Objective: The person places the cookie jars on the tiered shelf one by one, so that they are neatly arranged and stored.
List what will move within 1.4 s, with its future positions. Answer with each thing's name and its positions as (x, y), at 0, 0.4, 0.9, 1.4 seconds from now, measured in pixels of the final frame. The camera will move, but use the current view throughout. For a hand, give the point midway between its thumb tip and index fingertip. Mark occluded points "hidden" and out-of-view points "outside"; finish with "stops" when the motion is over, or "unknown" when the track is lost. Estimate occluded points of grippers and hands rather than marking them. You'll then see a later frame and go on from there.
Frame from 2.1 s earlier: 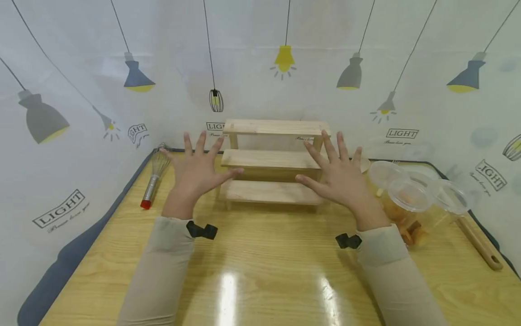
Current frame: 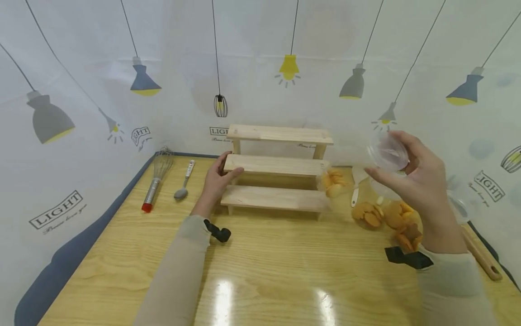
tall clear jar of round golden cookies: (360, 168) (349, 147) (317, 114) (282, 104)
right hand: (373, 154) (360, 132) (325, 93) (289, 85)

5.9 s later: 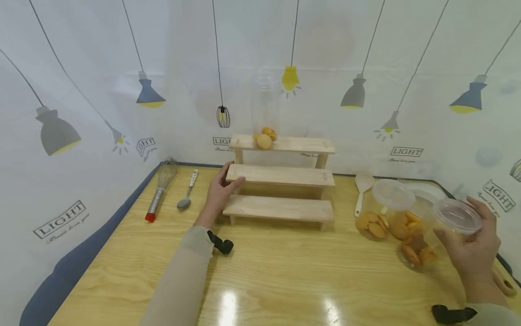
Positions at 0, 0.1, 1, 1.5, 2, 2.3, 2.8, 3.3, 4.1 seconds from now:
tall clear jar of mixed brown cookies: (436, 235) (436, 236) (435, 236) (433, 235) (417, 229) (409, 224) (394, 217) (375, 214) (347, 182)
right hand: (441, 206) (441, 210) (439, 210) (436, 211) (416, 208) (408, 204) (392, 198) (372, 195) (343, 166)

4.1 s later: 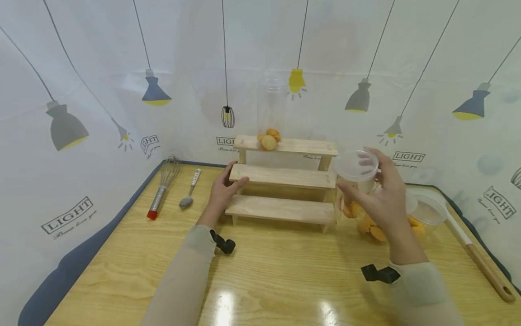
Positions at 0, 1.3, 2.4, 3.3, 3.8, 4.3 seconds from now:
tall clear jar of mixed brown cookies: (354, 185) (324, 123) (309, 117) stops
right hand: (349, 168) (322, 110) (305, 126) (303, 134) (306, 128) (316, 127)

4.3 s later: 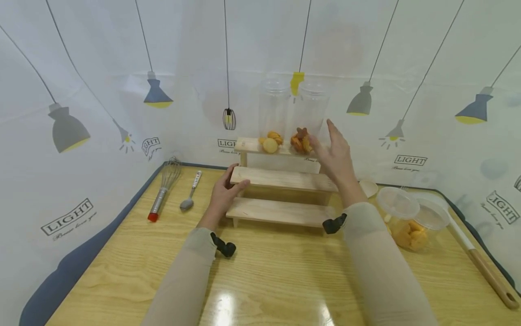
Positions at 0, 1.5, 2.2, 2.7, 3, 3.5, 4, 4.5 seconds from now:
medium clear jar of round cookies: (391, 212) (391, 212) (371, 215) (371, 214) (371, 214) (374, 216) (344, 235) (298, 232)
right hand: (317, 129) (379, 181) (372, 204) (365, 208) (365, 209) (367, 213) (337, 228) (293, 225)

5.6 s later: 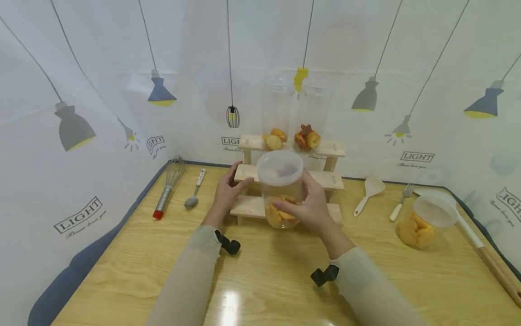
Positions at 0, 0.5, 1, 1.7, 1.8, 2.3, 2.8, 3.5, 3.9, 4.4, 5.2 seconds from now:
medium clear jar of round cookies: (281, 189) (277, 166) (276, 164) (275, 160) (275, 160) (274, 158) stops
right hand: (278, 183) (272, 163) (274, 166) (275, 166) (276, 166) (277, 165) (279, 165) (279, 164) (278, 165) (281, 162) (305, 165)

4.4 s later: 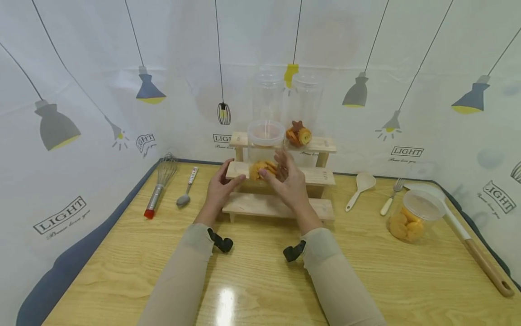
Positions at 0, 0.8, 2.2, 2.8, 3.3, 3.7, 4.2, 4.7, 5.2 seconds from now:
short clear jar of orange cookies: (415, 216) (415, 216) (414, 215) (413, 214) (411, 215) (405, 213) (394, 212) (375, 191) (385, 179)
right hand: (272, 159) (296, 162) (405, 207) (404, 207) (402, 208) (394, 212) (384, 208) (365, 188) (377, 177)

